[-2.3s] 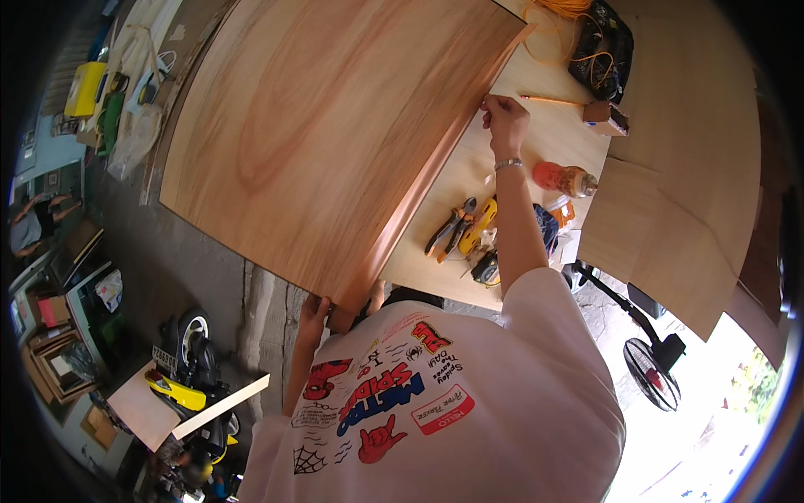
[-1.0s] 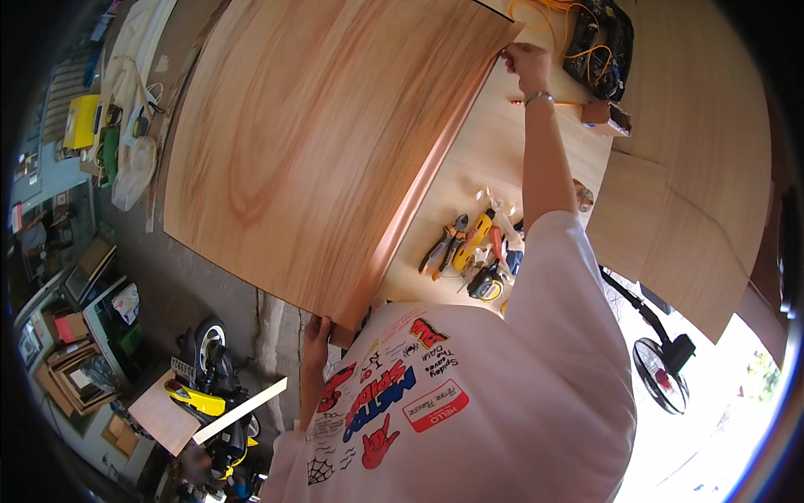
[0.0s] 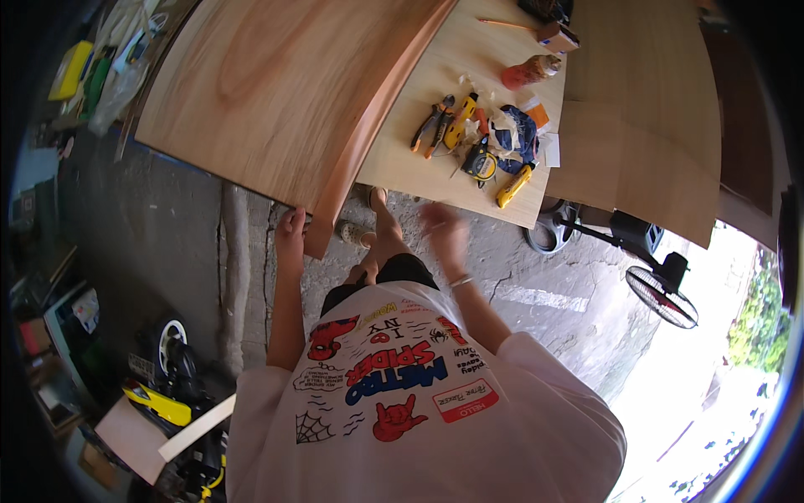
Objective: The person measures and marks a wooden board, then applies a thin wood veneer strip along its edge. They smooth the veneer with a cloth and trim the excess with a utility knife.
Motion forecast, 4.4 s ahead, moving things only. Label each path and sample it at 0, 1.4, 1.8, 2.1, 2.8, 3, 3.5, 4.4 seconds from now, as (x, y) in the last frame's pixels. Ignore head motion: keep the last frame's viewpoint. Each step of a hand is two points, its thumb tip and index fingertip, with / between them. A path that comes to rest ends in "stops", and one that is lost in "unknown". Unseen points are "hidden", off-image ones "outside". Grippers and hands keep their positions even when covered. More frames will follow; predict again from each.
brown veneer tape strip: (377, 111) (420, 78) (421, 77) (421, 78) (422, 78) (421, 74) (421, 74) (429, 51)
brown tape roll: (315, 239) (334, 223) (336, 222) (336, 222) (337, 222) (332, 224) (259, 148) (259, 148)
yellow utility knife: (514, 186) (340, 230) (343, 231) (345, 231) (360, 234) (386, 245) (292, 95) (296, 93)
left hand: (302, 208)/(305, 212) (323, 217)/(320, 208) (325, 216)/(322, 207) (325, 216)/(322, 208) (327, 216)/(324, 208) (324, 216)/(319, 207) (288, 235)/(271, 216) (389, 136)/(368, 110)
right hand: (424, 218)/(425, 212) (358, 233)/(355, 217) (360, 230)/(356, 217) (362, 231)/(360, 220) (374, 238)/(369, 223) (400, 249)/(394, 232) (303, 111)/(307, 83) (384, 150)/(379, 153)

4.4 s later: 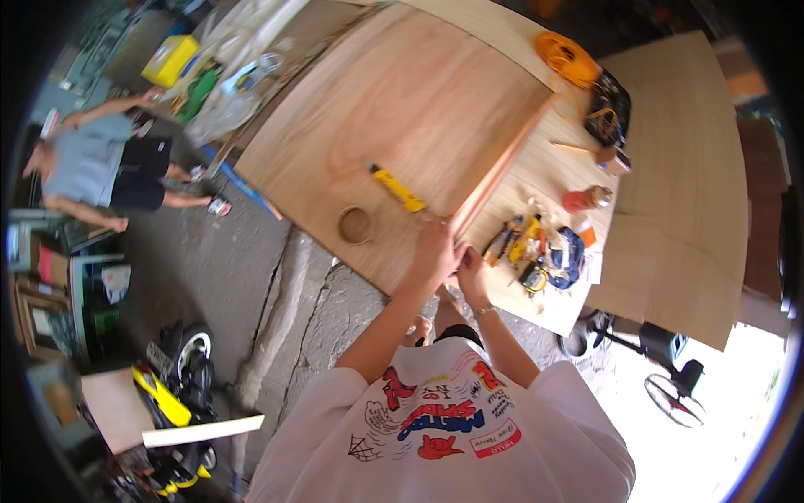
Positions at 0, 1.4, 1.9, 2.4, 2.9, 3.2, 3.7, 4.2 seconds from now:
brown veneer tape strip: (505, 163) (505, 154) (500, 165) (508, 159) (510, 171) (509, 173) (511, 172) (496, 196)
left hand: (464, 242)/(452, 216) (504, 168)/(501, 160) (507, 174)/(500, 159) (516, 162)/(514, 155) (520, 160)/(519, 156) (520, 161)/(519, 158) (517, 160)/(518, 157) (493, 200)/(490, 192)
right hand: (456, 251)/(451, 252) (525, 135)/(523, 138) (531, 247)/(531, 255) (535, 128)/(528, 130) (545, 105)/(546, 116) (545, 107)/(546, 117) (530, 126)/(531, 138) (512, 154)/(515, 164)

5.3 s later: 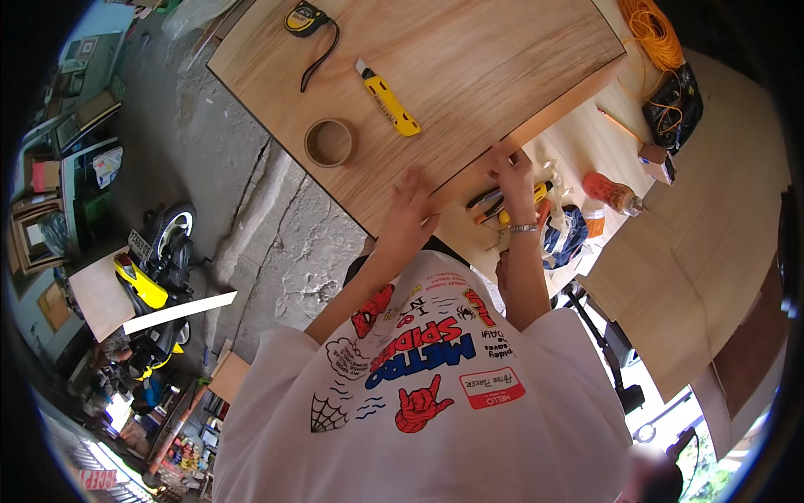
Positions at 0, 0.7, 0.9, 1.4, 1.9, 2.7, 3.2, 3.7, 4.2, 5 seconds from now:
brown veneer tape strip: (534, 127) (496, 147) (486, 154) (482, 167) (474, 166) (475, 165) (486, 149) (501, 138) (520, 118) (530, 106)
left hand: (432, 214)/(427, 199) (377, 233)/(369, 230) (375, 232)/(368, 229) (373, 228)/(368, 224) (369, 226)/(365, 222) (368, 226)/(363, 224) (365, 228)/(360, 224) (359, 227)/(356, 228) stops
right hand: (497, 143)/(493, 147) (467, 164)/(466, 165) (459, 164)/(458, 167) (399, 206)/(399, 207) (387, 221)/(388, 221) (371, 231)/(377, 231) (444, 168)/(447, 167) (506, 115)/(506, 118) (557, 74)/(553, 77) (606, 46)/(603, 48)

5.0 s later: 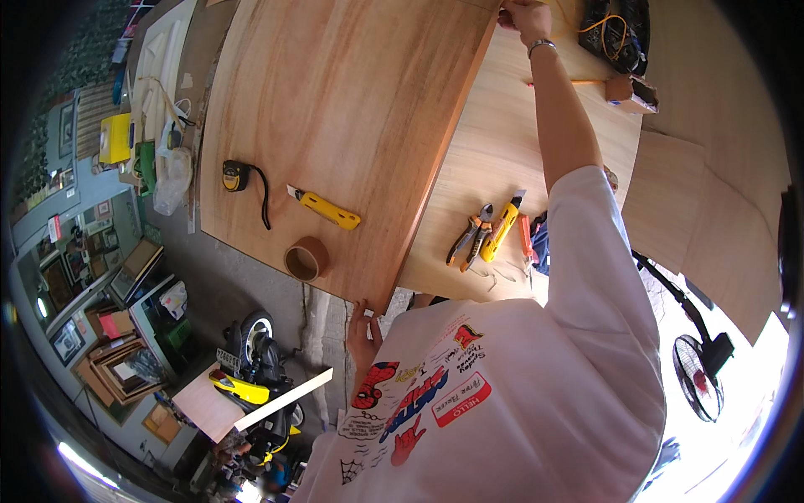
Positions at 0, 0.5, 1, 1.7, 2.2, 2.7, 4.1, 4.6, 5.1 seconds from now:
brown veneer tape strip: (440, 151) (444, 146) (436, 164) (424, 214) (446, 238) (446, 238) hidden hidden hidden
left hand: (373, 317)/(372, 318) (374, 318)/(374, 320) (375, 315)/(373, 318) (378, 305)/(375, 302) (372, 310)/(367, 307) (320, 382)/(325, 382) unknown
right hand: (505, 3)/(504, 7) outside (476, 70)/(475, 74) (390, 291)/(395, 290) (461, 288)/(464, 292) (326, 276)/(333, 270) (354, 360)/(351, 351) (331, 418)/(330, 413) (335, 418)/(334, 414)

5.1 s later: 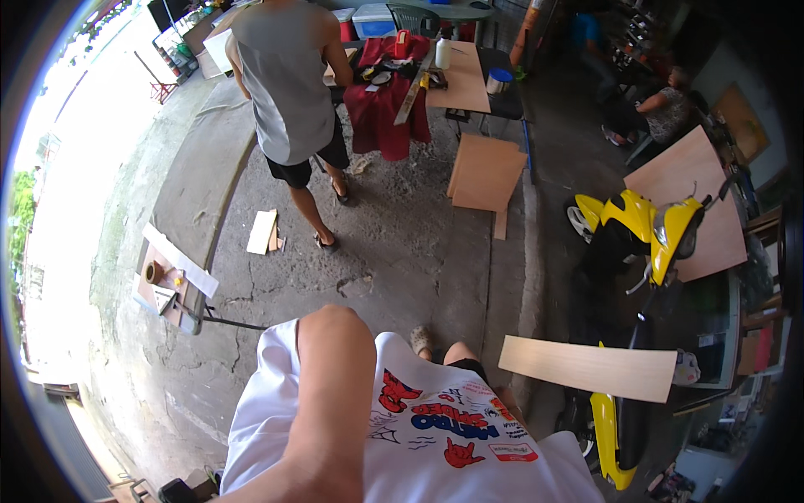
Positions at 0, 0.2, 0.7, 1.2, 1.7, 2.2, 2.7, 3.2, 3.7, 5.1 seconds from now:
black cloth: (372, 75) (372, 75) (372, 75) (372, 75) (372, 75) (372, 75) (372, 75) (371, 57) (330, 142) outside
right hand: (487, 390)/(490, 393) (488, 348)/(488, 354) (480, 240)/(482, 246) (470, 220)/(474, 221) (337, 173)/(333, 175) (340, 112)/(344, 113) (370, 97)/(373, 99) (379, 49)/(376, 51) (335, 151)/(339, 149) outside

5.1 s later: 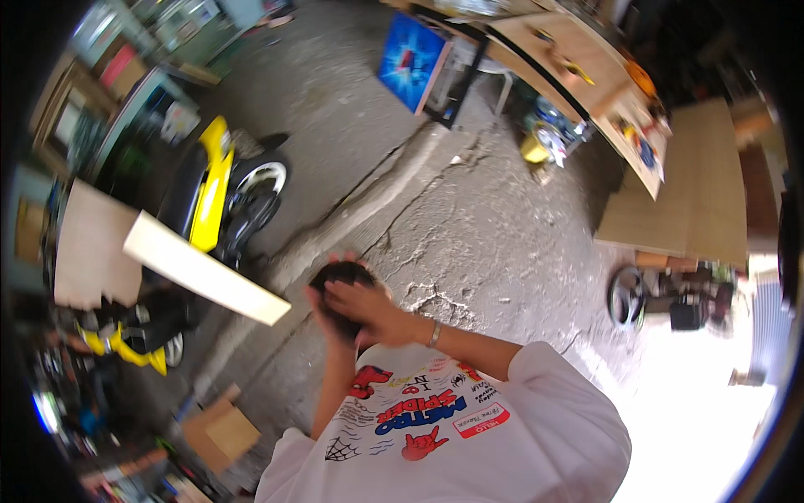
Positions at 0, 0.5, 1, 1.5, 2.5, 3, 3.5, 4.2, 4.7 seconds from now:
black cloth: (342, 296) (481, 172) (560, 148) (612, 157) (604, 110) (616, 100) (625, 90) (629, 87) (623, 91)
left hand: (303, 289)/(333, 263) (462, 157)/(483, 173) (547, 130)/(557, 159) (595, 135)/(590, 115) (582, 122)/(579, 119) (576, 120)/(575, 118) stops
right hand: (356, 338)/(349, 281) (474, 182)/(483, 178) (545, 158)/(554, 148) (608, 157)/(604, 158) (599, 118)/(603, 110) (614, 101)/(615, 97) (625, 91)/(624, 88) (629, 86)/(629, 85) (621, 94)/(621, 91)

